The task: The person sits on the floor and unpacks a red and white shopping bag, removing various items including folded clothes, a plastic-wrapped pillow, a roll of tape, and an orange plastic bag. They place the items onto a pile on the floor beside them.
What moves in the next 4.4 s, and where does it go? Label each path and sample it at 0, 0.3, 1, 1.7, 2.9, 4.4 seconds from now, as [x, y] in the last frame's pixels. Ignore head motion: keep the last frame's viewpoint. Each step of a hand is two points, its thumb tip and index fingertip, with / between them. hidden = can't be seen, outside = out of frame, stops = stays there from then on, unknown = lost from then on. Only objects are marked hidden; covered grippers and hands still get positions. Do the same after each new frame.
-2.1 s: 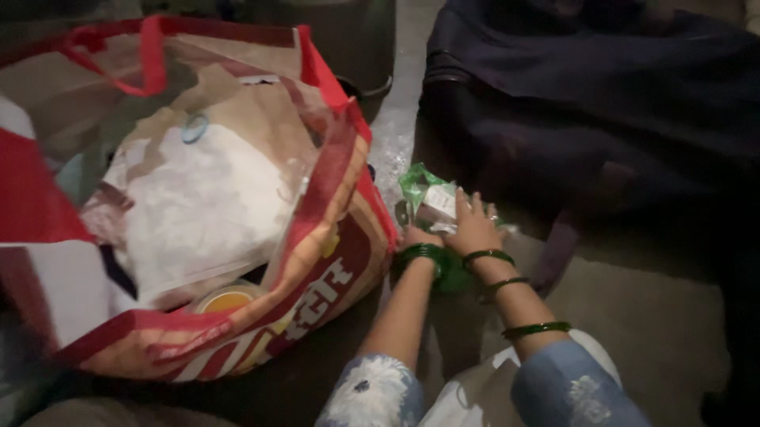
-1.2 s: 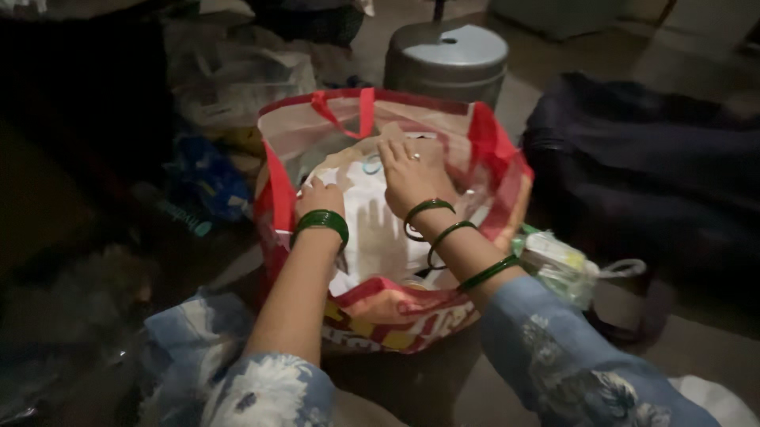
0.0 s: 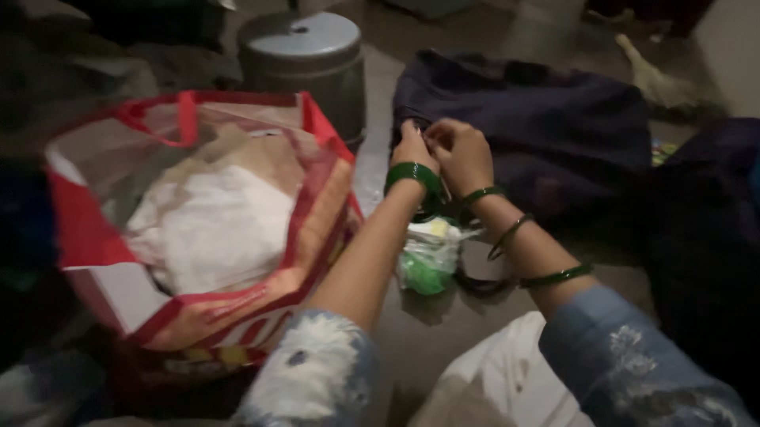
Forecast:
folded white cloth: [220, 213] [220, 213] [220, 213] [245, 205] [188, 159] [453, 244]
left hand: [428, 150]/[409, 125] [450, 202]/[441, 204] [375, 92]/[378, 82] [260, 213]/[222, 202] [148, 102]/[129, 69] [437, 140]/[436, 135]
right hand: [431, 141]/[428, 134] [462, 220]/[461, 214] [374, 99]/[376, 70] [271, 234]/[298, 204] [262, 151]/[288, 108] [466, 132]/[479, 124]

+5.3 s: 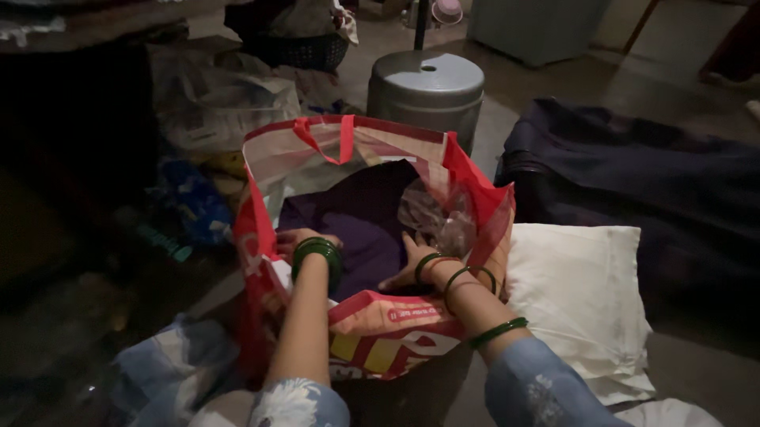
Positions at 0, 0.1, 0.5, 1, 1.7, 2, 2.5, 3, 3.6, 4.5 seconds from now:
folded purple cloth: [354, 225] [353, 225] [360, 208] [376, 115] [621, 233] [582, 290] [594, 285] stops
mint and pale yellow garment: [317, 217] [317, 217] [317, 217] [317, 217] [317, 217] [317, 217] [317, 217] [327, 207] [346, 195] [540, 217]
left hand: [336, 241]/[267, 235] [342, 245]/[269, 240] [364, 226]/[325, 214] [327, 48]/[333, 50] [553, 198]/[505, 167] [532, 301]/[488, 248] [522, 192]/[537, 192] [338, 250]/[301, 211] [329, 165]/[333, 147] [473, 131]/[478, 158]
right hand: [383, 289]/[405, 229] [383, 281]/[401, 224] [377, 274]/[395, 210] [442, 168]/[408, 174] [670, 193]/[708, 189] [613, 255]/[673, 216] [547, 170]/[576, 141] [394, 225]/[383, 194] [398, 181]/[378, 205] [685, 165]/[542, 132]

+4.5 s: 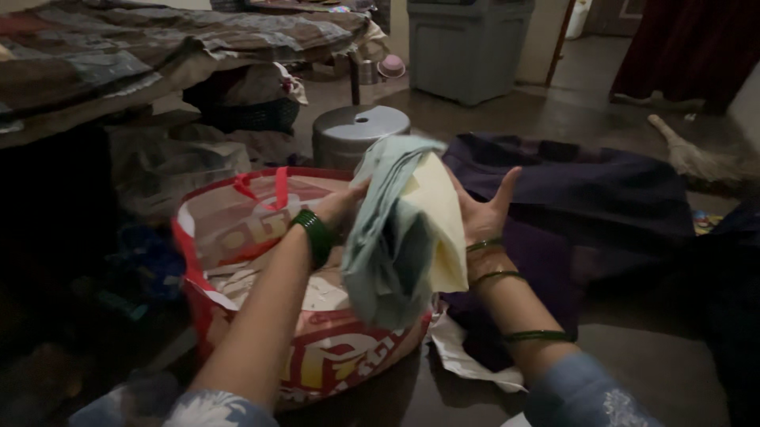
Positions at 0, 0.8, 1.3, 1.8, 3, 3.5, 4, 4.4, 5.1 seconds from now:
mint and pale yellow garment: [404, 225] [504, 288] [501, 276] [512, 281] [512, 278] [516, 292] [524, 260] [531, 246] [532, 248]
left hand: [372, 166]/[395, 187] [442, 240]/[448, 257] [441, 265]/[432, 271] [407, 239]/[402, 240] [372, 136]/[386, 149] [394, 120]/[378, 137] [418, 231]/[404, 199] [412, 184]/[406, 179] [477, 224]/[496, 206]
right hand: [524, 172]/[430, 160] [525, 258]/[537, 230] [574, 243]/[566, 230] [620, 222]/[615, 224] [572, 196]/[577, 192] [532, 265]/[546, 267] [620, 170]/[614, 170] [600, 144]/[597, 110] [631, 115]/[579, 139]

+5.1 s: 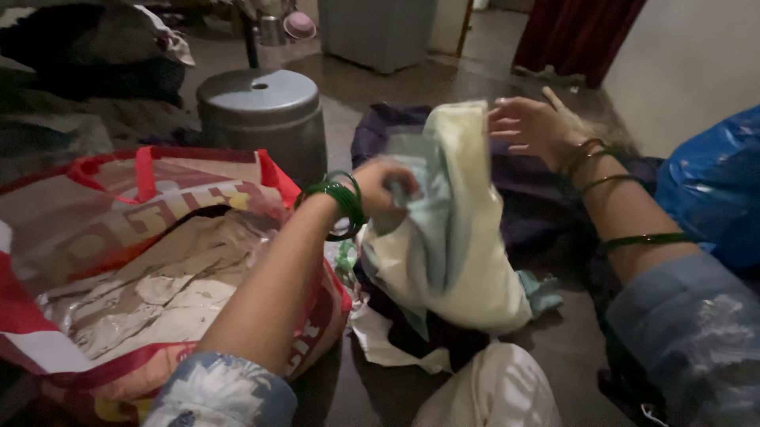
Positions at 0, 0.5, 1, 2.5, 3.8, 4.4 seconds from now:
mint and pale yellow garment: [451, 231] [431, 303] stops
beige embroidered garment: [166, 291] [166, 291] [189, 284] [310, 123] [456, 238] [456, 238]
cream cloth: hidden hidden hidden [208, 309] [208, 309] [189, 298]
left hand: [396, 204]/[414, 183] [329, 177]/[339, 168] [148, 309]/[150, 305] [266, 119]/[288, 108] [164, 294]/[150, 291] [183, 313]/[177, 289]
right hand: [539, 85]/[492, 110] [452, 111]/[438, 113] [215, 253]/[205, 210] [350, 179]/[341, 168] [204, 277]/[200, 211] [229, 321]/[259, 252]

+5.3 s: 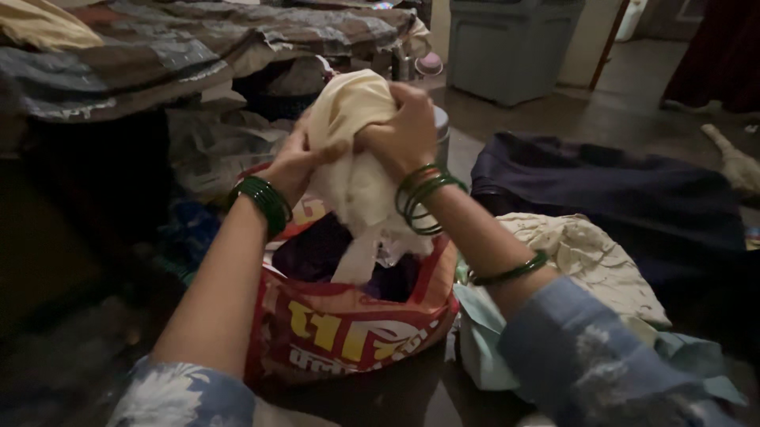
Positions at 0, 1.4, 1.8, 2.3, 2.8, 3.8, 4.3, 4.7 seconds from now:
cream cloth: [362, 160] [569, 276] stops
plastic-wrapped mauve fabric: [396, 237] [396, 237] [385, 227] [402, 196] [396, 175] [572, 187] [550, 259] [547, 264]
left hand: [348, 144]/[334, 101] [377, 219]/[370, 208] [376, 266]/[361, 254] [360, 238]/[360, 243] [371, 217]/[387, 217] [492, 219]/[505, 193] [526, 322]/[554, 295] [412, 198]/[418, 193]
right hand: [354, 126]/[369, 95] [403, 200]/[395, 174] [413, 223]/[416, 220] [426, 198]/[429, 201] [460, 104]/[446, 105] [670, 189]/[593, 197] [581, 268]/[610, 244] [515, 210]/[550, 178]

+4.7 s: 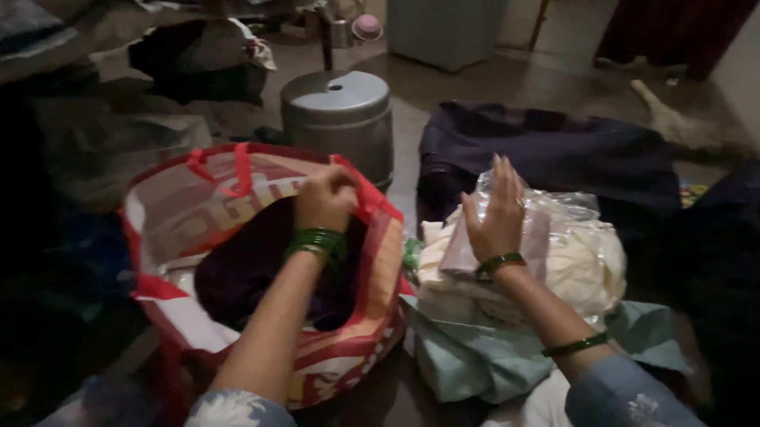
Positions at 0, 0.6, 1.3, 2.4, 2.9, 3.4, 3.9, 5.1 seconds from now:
dark purple garment: [261, 267] [297, 249] [291, 263] [325, 214] [397, 159] [495, 117] [542, 257] [527, 275]
dark green cloth: [276, 316] [276, 316] [276, 316] [276, 316] [276, 316] [276, 316] [276, 316] [267, 288]
left hand: [349, 190]/[356, 184] [278, 283]/[256, 274] [251, 219]/[260, 213] [292, 198]/[290, 179] [342, 191]/[345, 187] [495, 137]/[483, 125] [502, 254]/[498, 246] [266, 302]/[262, 283]
right hand: [464, 195]/[499, 157] [329, 301]/[348, 228] [339, 219]/[331, 224] [347, 220]/[338, 208] [419, 130]/[442, 56] [533, 106]/[555, 78] [533, 278]/[544, 243] [313, 298]/[309, 276]

